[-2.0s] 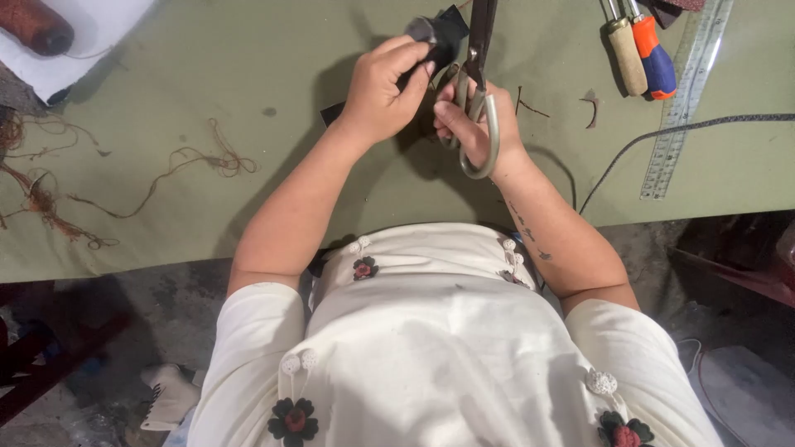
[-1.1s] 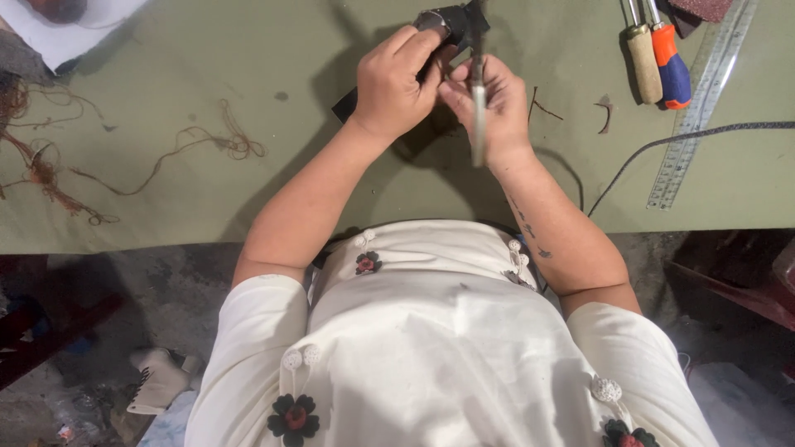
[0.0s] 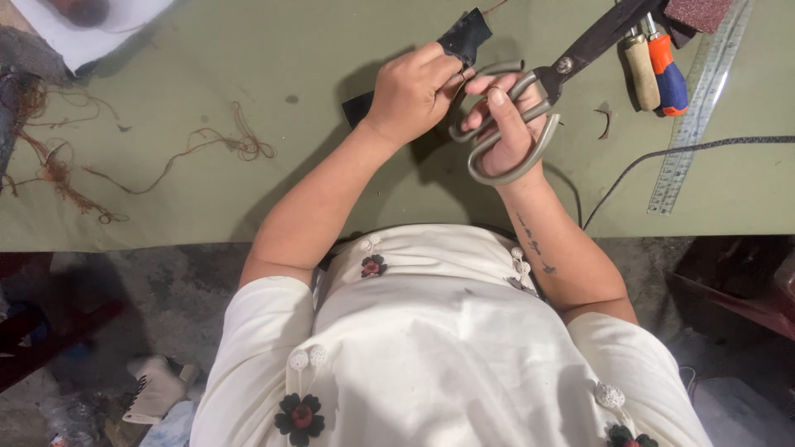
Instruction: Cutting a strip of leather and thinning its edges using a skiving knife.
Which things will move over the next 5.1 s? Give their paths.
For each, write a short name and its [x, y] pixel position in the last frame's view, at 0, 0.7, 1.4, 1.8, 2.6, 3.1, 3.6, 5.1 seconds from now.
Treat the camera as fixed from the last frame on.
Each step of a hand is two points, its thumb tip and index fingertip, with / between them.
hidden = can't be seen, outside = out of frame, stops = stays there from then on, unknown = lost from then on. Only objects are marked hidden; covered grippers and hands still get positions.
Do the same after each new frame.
black leather strip with pale backing: [457, 42] [369, 50] [451, 113] [458, 82] [434, 81] [408, 51] [405, 53] [408, 78]
large metal scissors: [549, 79] [597, 74] [527, 104] [606, 69] [605, 54] [481, 128] [463, 144] [687, 103]
left hand: [460, 66]/[452, 79] [352, 53]/[353, 49] [432, 83]/[433, 89] [363, 61]/[368, 73] [460, 90]/[455, 89] [411, 52]/[421, 50] [412, 61]/[427, 47] [412, 79]/[430, 77]
right hand: [493, 89]/[490, 97] [532, 113]/[539, 86] [485, 144]/[493, 117] [544, 94]/[564, 66] [545, 89]/[556, 65] [501, 179]/[454, 157] [492, 191]/[445, 178] [730, 126]/[664, 90]

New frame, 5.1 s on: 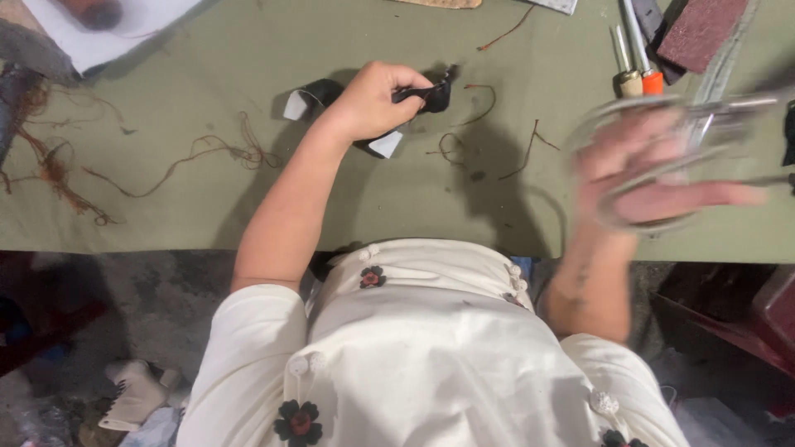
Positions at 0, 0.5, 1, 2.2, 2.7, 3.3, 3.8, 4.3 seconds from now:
black leather strip with pale backing: [416, 97] [437, 104] [460, 114] [389, 95] [423, 70] [423, 80] [413, 126] [445, 94]
large metal scissors: [683, 134] [580, 90] [583, 69] [594, 83] [498, 158] [492, 161] [636, 97] [541, 96]
left hand: [420, 98]/[438, 97] [428, 109]/[438, 116] [446, 127]/[454, 125] [488, 111]/[478, 116] [439, 70]/[448, 74] [449, 80]/[459, 86] [437, 91]/[437, 99] [441, 39]/[453, 28]
right hand: [723, 157]/[662, 121] [530, 109]/[528, 107] [521, 91]/[534, 71] [535, 112]/[539, 95] [517, 202]/[476, 180] [519, 206]/[473, 184] [629, 142]/[579, 123] [481, 121]/[484, 106]

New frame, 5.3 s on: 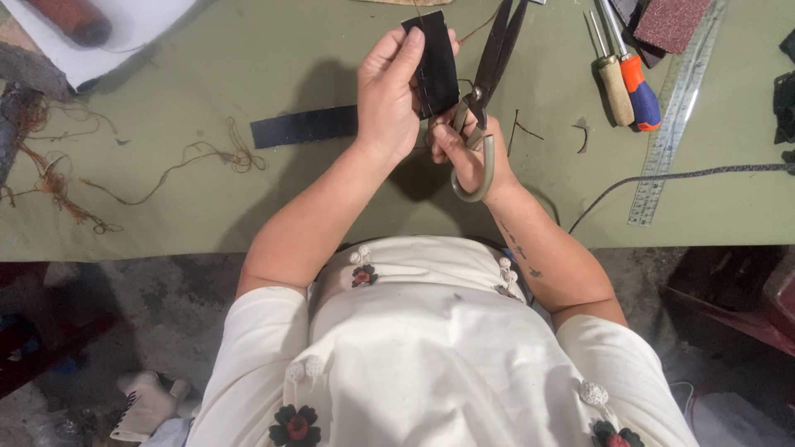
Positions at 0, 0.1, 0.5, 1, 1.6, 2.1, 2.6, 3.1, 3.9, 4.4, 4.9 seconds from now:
black leather strip with pale backing: [432, 89] [431, 88] [369, 54] [366, 132] [377, 137] [444, 188] [454, 86] [415, 57] [425, 62] stops
large metal scissors: [477, 102] [479, 105] [502, 151] [596, 108] stops
left hand: [419, 31]/[435, 28] [414, 28]/[428, 21] outside [359, 77]/[362, 96] [450, 195]/[453, 181] [415, 211]/[412, 215] [288, 104]/[288, 130] [393, 108]/[388, 54] [282, 96]/[229, 43] [280, 96]/[228, 44] [271, 93]/[227, 46]
right hand: [438, 126]/[438, 130] [439, 131]/[440, 135] [494, 152]/[487, 149] [584, 135]/[610, 127] [454, 181]/[453, 179] [571, 144]/[560, 158] [661, 49]/[645, 66] [404, 98]/[404, 48] [469, 97]/[519, 34] stops

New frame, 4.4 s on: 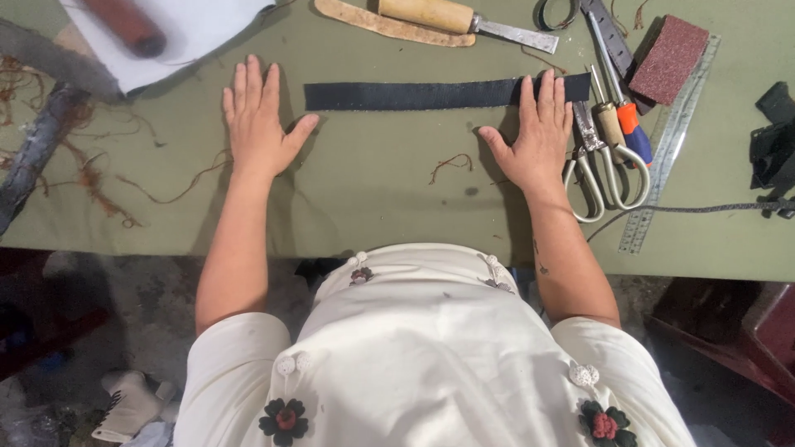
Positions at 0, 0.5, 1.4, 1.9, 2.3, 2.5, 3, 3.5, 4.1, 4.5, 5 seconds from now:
wooden-handled skiving knife: [468, 21] [468, 21] [468, 21] hidden hidden hidden hidden [537, 44] [621, 49] [669, 99] [620, 103]
flat wooden stick: [394, 27] [394, 27] [394, 27] [394, 27] [394, 27] [394, 27] [394, 27] [394, 27] [394, 27] [411, 36] [259, 46]
left hand: [315, 116]/[273, 67] [308, 113]/[272, 69] [426, 153]/[403, 89] [348, 132]/[305, 76] [336, 130]/[305, 83] [347, 125]/[319, 81] [409, 138]/[391, 80] [317, 93]/[297, 62] [377, 85]/[378, 57] [395, 48]/[385, 52] [372, 74]/[367, 37]
right hand: [481, 130]/[529, 79] [482, 129]/[525, 81] [426, 145]/[455, 82] [516, 131]/[555, 90] [636, 58]/[665, 59] [486, 102]/[527, 51] [440, 145]/[468, 85] [440, 47]/[470, 70] [651, 43]/[657, 32] [725, 112]/[671, 64] [674, 97]/[608, 78]

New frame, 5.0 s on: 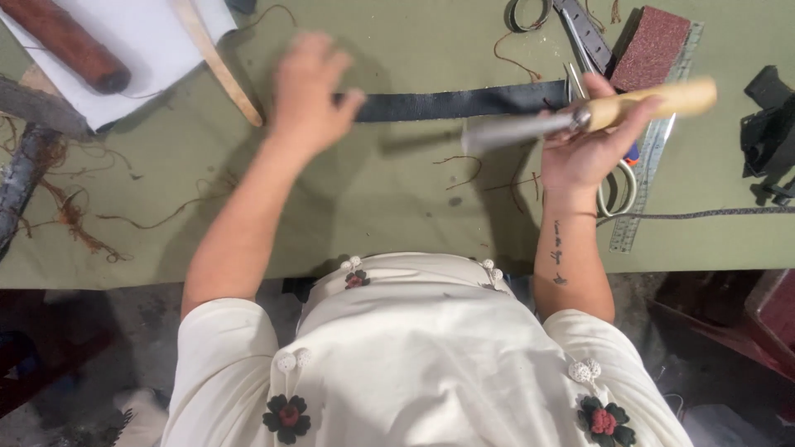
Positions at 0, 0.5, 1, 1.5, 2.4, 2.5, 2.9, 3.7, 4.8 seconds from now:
black leather strip with pale backing: [429, 106] [413, 92] [344, 16] [447, 71] [449, 123] [449, 129] [453, 119] [467, 88] [402, 133]
wooden-handled skiving knife: [594, 115] [617, 104] [634, 115] [628, 121] [536, 172] [522, 176] [492, 184] [601, 172] [465, 179]
left hand: [346, 90]/[337, 53] [350, 103]/[344, 105] [306, 33]/[306, 17] [423, 138]/[418, 98] unknown
right hand: [651, 104]/[583, 85] [606, 119]/[634, 81] [619, 136]/[632, 91] [604, 135]/[627, 110] [511, 179]/[547, 158] [491, 186]/[522, 158] [471, 203]/[491, 178] [592, 172]/[614, 155] [444, 191]/[456, 170]

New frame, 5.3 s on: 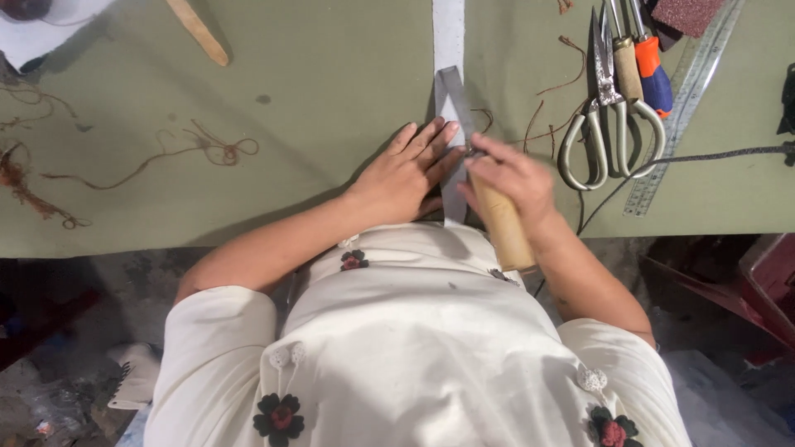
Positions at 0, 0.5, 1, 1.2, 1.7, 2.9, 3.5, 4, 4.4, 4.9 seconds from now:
wooden-handled skiving knife: [481, 168] [470, 160] [465, 134] [468, 130] [465, 143] [469, 94] [478, 156] [478, 161] [478, 134] [478, 128]
right hand: [466, 180]/[467, 162] [452, 169]/[452, 160] [445, 148]/[447, 135] [446, 144]/[449, 129] [443, 152]/[447, 137] [445, 113]/[455, 89] [453, 169]/[461, 155] [458, 173]/[463, 161] [455, 148]/[461, 133] [455, 138]/[467, 122]

